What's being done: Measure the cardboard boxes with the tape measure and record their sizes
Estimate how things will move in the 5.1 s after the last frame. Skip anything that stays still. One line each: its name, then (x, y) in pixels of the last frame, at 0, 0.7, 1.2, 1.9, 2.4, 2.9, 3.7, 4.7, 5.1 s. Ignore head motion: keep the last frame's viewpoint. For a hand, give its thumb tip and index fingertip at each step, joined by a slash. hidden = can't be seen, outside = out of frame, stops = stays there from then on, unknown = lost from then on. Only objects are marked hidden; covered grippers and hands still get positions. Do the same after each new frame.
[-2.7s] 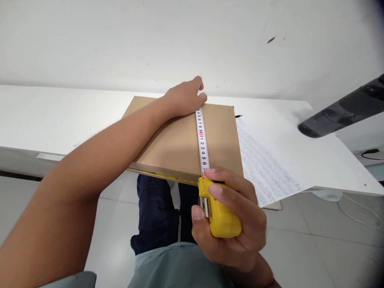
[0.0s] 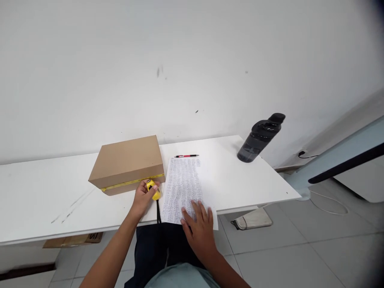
yellow tape measure: (152, 189) (169, 175) (172, 172) (172, 172) (172, 173) (173, 173) (173, 174) (172, 177) (168, 201)
red and black pen: (187, 156) (187, 156) (202, 159) (199, 154) (199, 154) (199, 155) (200, 155) (202, 158) (178, 177)
left hand: (159, 186)/(154, 184) (171, 168)/(175, 169) (173, 167)/(177, 167) (174, 167)/(176, 165) (173, 166)/(176, 165) (174, 167)/(176, 165) (175, 167)/(176, 166) (176, 168)/(176, 167) (176, 202)/(173, 194)
right hand: (186, 219)/(182, 209) (198, 157)/(197, 151) (196, 153)/(194, 158) (190, 158)/(197, 163) (191, 157)/(198, 163) (190, 157)/(197, 163) (191, 157)/(198, 163) (192, 154)/(194, 159) (178, 179)/(174, 169)

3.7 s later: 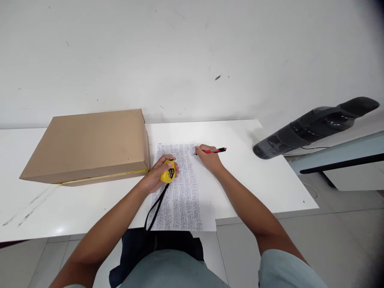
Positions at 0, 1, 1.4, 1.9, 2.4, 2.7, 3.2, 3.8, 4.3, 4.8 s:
yellow tape measure: (169, 172) (167, 177) (162, 227) (160, 259) (185, 270) (168, 258) (179, 250) (186, 251) (189, 246) (186, 226)
red and black pen: (212, 151) (211, 154) (177, 182) (181, 187) stops
left hand: (173, 164)/(174, 160) (175, 166)/(174, 162) (174, 233)/(169, 214) (152, 277)/(158, 236) (157, 237)/(159, 220) (155, 241)/(163, 225) (158, 238)/(162, 226) stops
right hand: (194, 147)/(202, 155) (196, 143)/(197, 150) (175, 179)/(171, 164) (157, 270)/(156, 229) outside/(173, 231) outside/(154, 229) (163, 276)/(179, 215) (170, 275)/(187, 214) (175, 268)/(191, 214) (171, 240)/(177, 201)

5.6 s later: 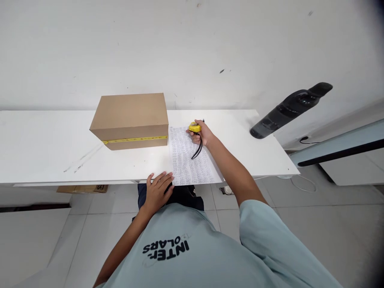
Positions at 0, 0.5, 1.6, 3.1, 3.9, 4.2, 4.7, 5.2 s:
yellow tape measure: (194, 128) (200, 150) (207, 173) (191, 183) (202, 172) (205, 163) (196, 188) (210, 185)
right hand: (195, 118)/(190, 128) (198, 143)/(193, 154) (203, 167)/(198, 177) (183, 191)/(186, 190) (191, 177)/(191, 169) (204, 155)/(192, 161) (188, 189)/(196, 172) (205, 184)/(207, 170)

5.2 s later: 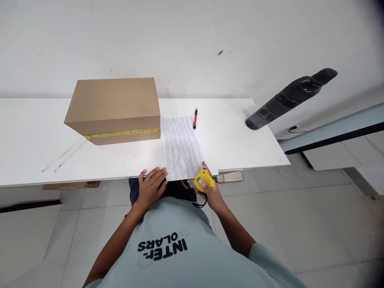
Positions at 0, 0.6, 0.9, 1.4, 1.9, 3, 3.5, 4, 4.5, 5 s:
yellow tape measure: (204, 180) (203, 181) (204, 182) (198, 184) (192, 186) (168, 196) (173, 192) (171, 195) (169, 195) (172, 194)
left hand: (165, 179)/(168, 173) (164, 180)/(168, 173) (164, 180)/(168, 173) (164, 180)/(168, 173) (164, 180)/(168, 172) (161, 197)/(161, 187) (164, 197)/(162, 191) (163, 200)/(159, 191) (163, 200)/(156, 186) (158, 196)/(152, 182)

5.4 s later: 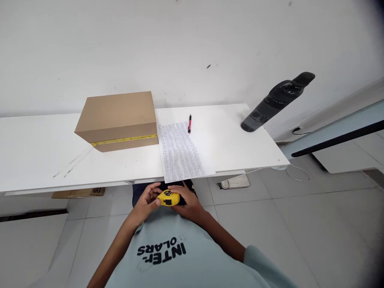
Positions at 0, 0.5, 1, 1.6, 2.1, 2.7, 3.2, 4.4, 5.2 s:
yellow tape measure: (169, 198) (152, 197) (142, 195) (141, 196) (142, 196) (142, 196) (144, 194) (139, 205) (184, 214)
handwritten paper sheet: (183, 150) (183, 150) (182, 150) (184, 150) (184, 150) (183, 150) (182, 151) (181, 152) (179, 160)
left hand: (160, 200)/(162, 185) (139, 195)/(156, 190) (127, 196)/(146, 190) (126, 197)/(145, 190) (127, 196)/(145, 191) (128, 196)/(146, 190) (132, 193)/(146, 189) (126, 203)/(142, 197) (174, 208)/(175, 213)
right hand: (169, 205)/(167, 192) (202, 181)/(203, 170) (195, 180)/(192, 173) (191, 181)/(187, 176) (192, 182)/(187, 176) (192, 182)/(187, 176) (190, 180)/(184, 173) (183, 175)/(183, 167) (186, 220)/(184, 204)

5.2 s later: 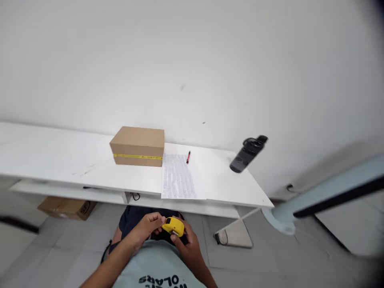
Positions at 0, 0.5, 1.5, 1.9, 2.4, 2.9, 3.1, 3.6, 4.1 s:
yellow tape measure: (173, 226) (172, 206) (172, 142) (176, 143) (177, 142) (174, 145) (174, 148) (171, 143) (171, 143)
left hand: (166, 216)/(165, 225) (166, 203)/(159, 209) (112, 139)/(111, 140) (118, 140)/(116, 142) (121, 139)/(115, 143) (112, 142)/(111, 144) (113, 142)/(110, 147) (116, 141)/(108, 146) (114, 137)/(104, 141)
right hand: (174, 233)/(175, 217) (165, 210)/(172, 198) (167, 143)/(171, 138) (171, 145)/(176, 138) (172, 147)/(177, 137) (170, 149)/(175, 142) (169, 149)/(174, 143) (168, 146)/(173, 139) (168, 146)/(173, 139)

